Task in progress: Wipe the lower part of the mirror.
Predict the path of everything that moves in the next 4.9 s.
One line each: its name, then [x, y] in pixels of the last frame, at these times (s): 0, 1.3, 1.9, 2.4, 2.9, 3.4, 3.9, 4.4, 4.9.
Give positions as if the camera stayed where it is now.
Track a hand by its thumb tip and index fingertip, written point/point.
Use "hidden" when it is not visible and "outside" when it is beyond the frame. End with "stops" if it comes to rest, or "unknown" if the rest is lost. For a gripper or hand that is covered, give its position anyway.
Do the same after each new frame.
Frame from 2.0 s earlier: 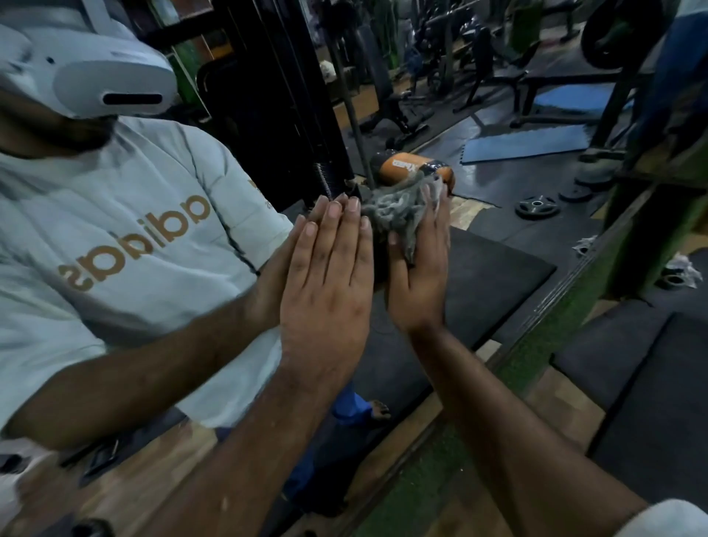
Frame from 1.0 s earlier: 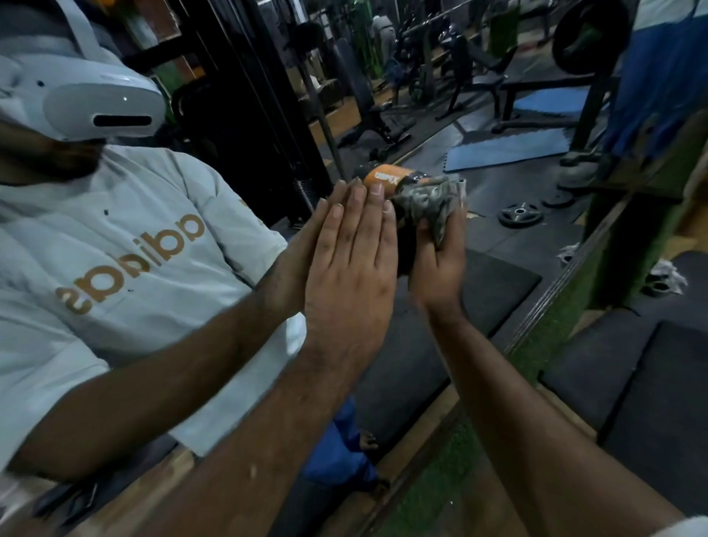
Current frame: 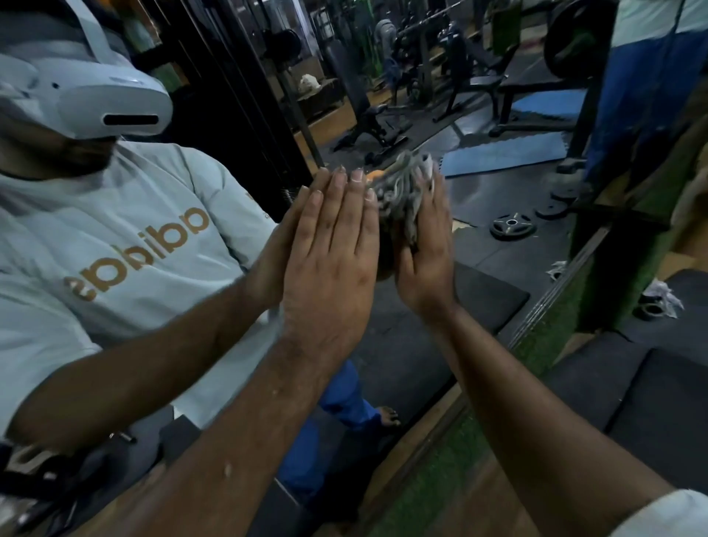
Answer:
crumpled grey cloth: [407, 193] [533, 130] [567, 80] [596, 78] [623, 43] [623, 32] [655, 27] [663, 14] [654, 61]
left hand: [361, 236]/[361, 177] [504, 153]/[507, 105] [562, 99]/[567, 49] [596, 76]/[601, 36] [621, 48]/[625, 15] [621, 41]/outside [642, 33]/outside [653, 47]/[664, 16] [651, 65]/[656, 39]
right hand: [403, 227]/[424, 173] [512, 129]/[532, 112] [554, 103]/[574, 65] [587, 101]/[607, 69] [613, 50]/[619, 35] [622, 48]/[638, 15] [652, 42]/[670, 11] [667, 23]/[666, 9] [649, 78]/[643, 75]

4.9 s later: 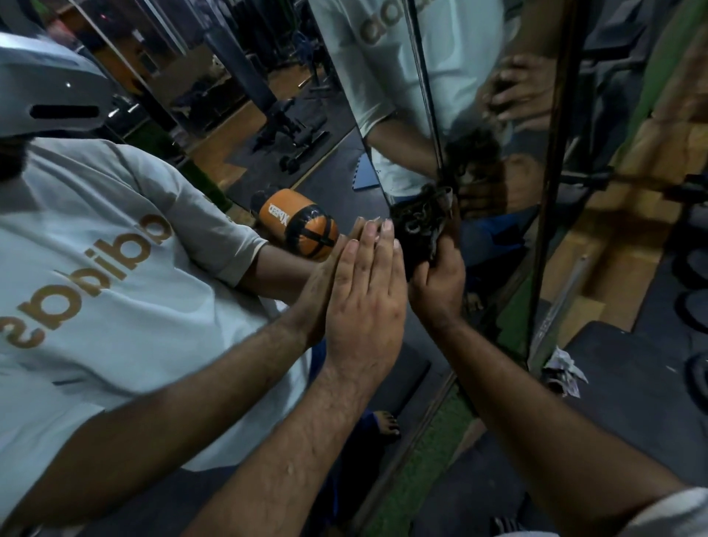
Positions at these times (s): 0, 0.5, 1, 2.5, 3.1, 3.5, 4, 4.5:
crumpled grey cloth: [429, 219] [432, 241] [432, 268] [326, 320] [323, 389] [317, 399] [276, 445] outside
left hand: [388, 275]/[388, 230] [386, 281]/[390, 234] [366, 315]/[364, 266] [257, 422]/[251, 367] [201, 526]/[191, 468] [203, 517]/[202, 457] outside outside
right hand: [420, 256]/[422, 235] [422, 258]/[424, 247] [427, 279]/[432, 268] [309, 348]/[334, 293] [305, 416]/[342, 372] [301, 424]/[337, 382] [240, 466]/[296, 417] outside/[129, 528]

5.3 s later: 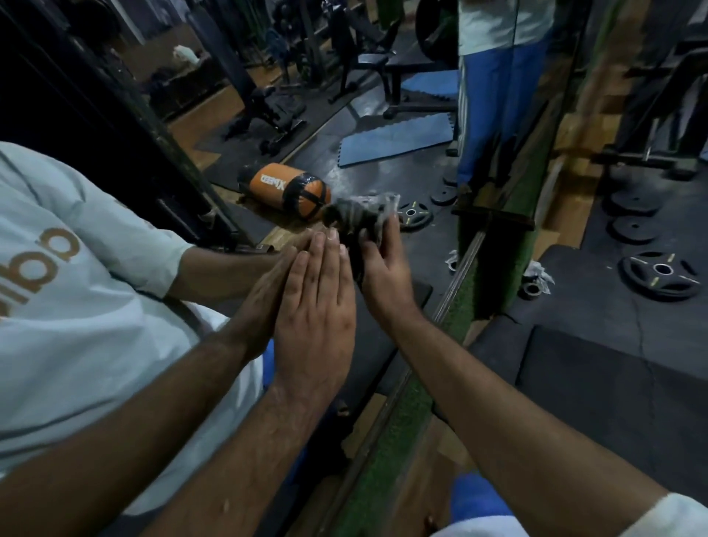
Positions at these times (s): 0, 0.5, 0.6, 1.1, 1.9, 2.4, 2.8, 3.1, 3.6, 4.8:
crumpled grey cloth: [373, 214] [372, 237] [378, 263] [320, 270] [220, 363] [205, 398] [166, 441] [133, 462] outside outside
left hand: [340, 291]/[334, 232] [332, 290]/[330, 239] [318, 309]/[309, 254] [259, 368]/[233, 312] [136, 526]/[118, 441] outside/[4, 512] outside outside outside unknown
right hand: [361, 229]/[374, 200] [362, 268]/[381, 230] [368, 270]/[388, 258] [295, 294]/[329, 248] [205, 420]/[231, 343] [204, 452]/[225, 371] [165, 495]/[196, 403] [113, 517]/[170, 416] outside/[120, 523] outside

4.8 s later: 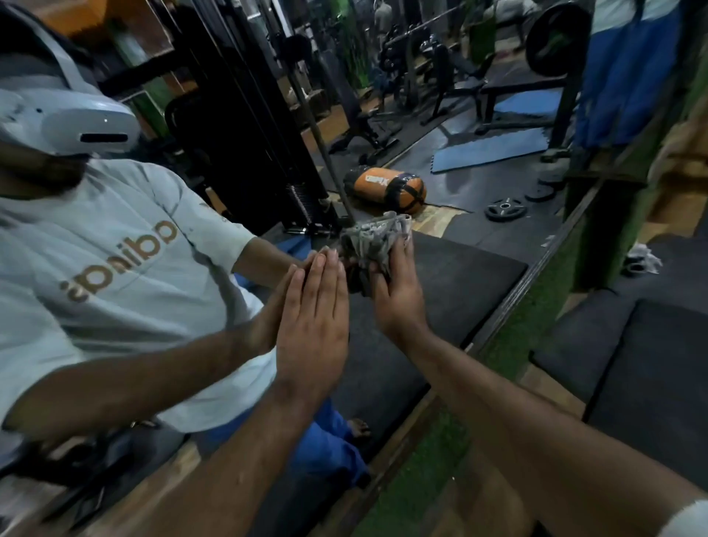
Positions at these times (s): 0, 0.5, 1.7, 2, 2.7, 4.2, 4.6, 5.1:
crumpled grey cloth: [379, 239] [360, 287] [244, 378] [220, 400] [220, 454] outside outside outside
left hand: [339, 307]/[331, 255] [289, 348]/[277, 296] [138, 498]/[124, 442] [103, 519]/[111, 455] outside/[36, 520] outside outside outside
right hand: [375, 263]/[399, 225] [354, 313]/[374, 267] [234, 409]/[267, 363] [195, 424]/[240, 374] [201, 462]/[232, 422] outside outside outside

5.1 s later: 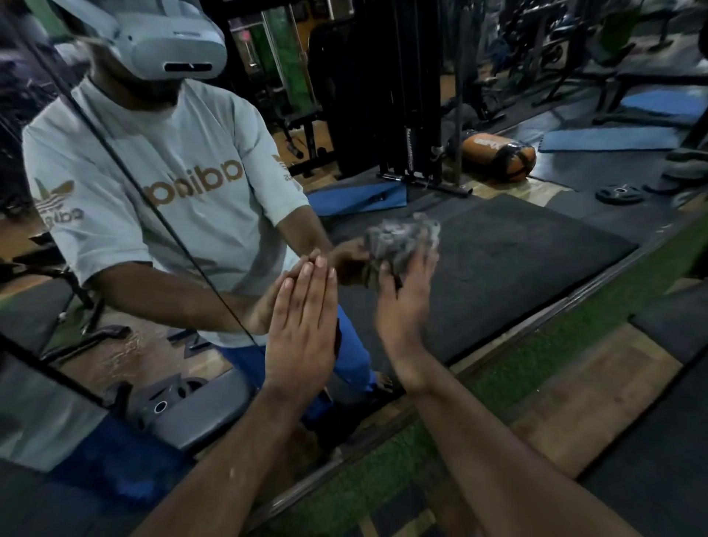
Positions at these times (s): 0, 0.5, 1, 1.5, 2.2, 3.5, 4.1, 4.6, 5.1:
crumpled grey cloth: [400, 244] [361, 257] [358, 260] [330, 278] [254, 302] [168, 421] [110, 447] [157, 469] [148, 473]
left hand: [326, 308]/[322, 265] [316, 312]/[308, 272] [313, 312]/[307, 271] [284, 334]/[268, 291] [196, 377]/[156, 349] [163, 459]/[84, 470] [221, 501]/[176, 487] [201, 513]/[173, 499] [226, 530]/[197, 522]
right hand: [384, 261]/[424, 230] [350, 289]/[371, 248] [364, 289]/[367, 248] [335, 300]/[314, 267] [261, 329]/[249, 288] [188, 425]/[138, 429] [109, 471]/[72, 467] [155, 491]/[140, 482] [142, 507]/[113, 501]

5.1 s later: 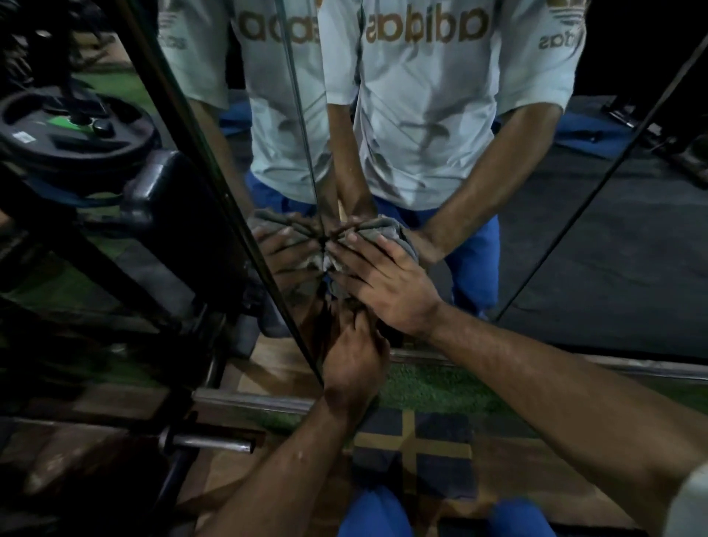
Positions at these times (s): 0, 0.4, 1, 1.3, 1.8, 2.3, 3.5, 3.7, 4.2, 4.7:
crumpled grey cloth: [368, 246] [395, 266] [423, 261] [459, 263] [517, 270] [549, 305] outside outside outside outside
left hand: [385, 341]/[367, 318] [384, 342]/[354, 295] [376, 291]/[368, 244] [402, 272]/[422, 231] [424, 271]/[459, 233] [578, 244]/[627, 213] outside outside outside outside
right hand: [353, 271]/[331, 251] [389, 284]/[374, 265] [427, 277]/[410, 251] [451, 287]/[444, 254] [491, 291]/[547, 268] [549, 283]/[563, 295] outside outside outside outside

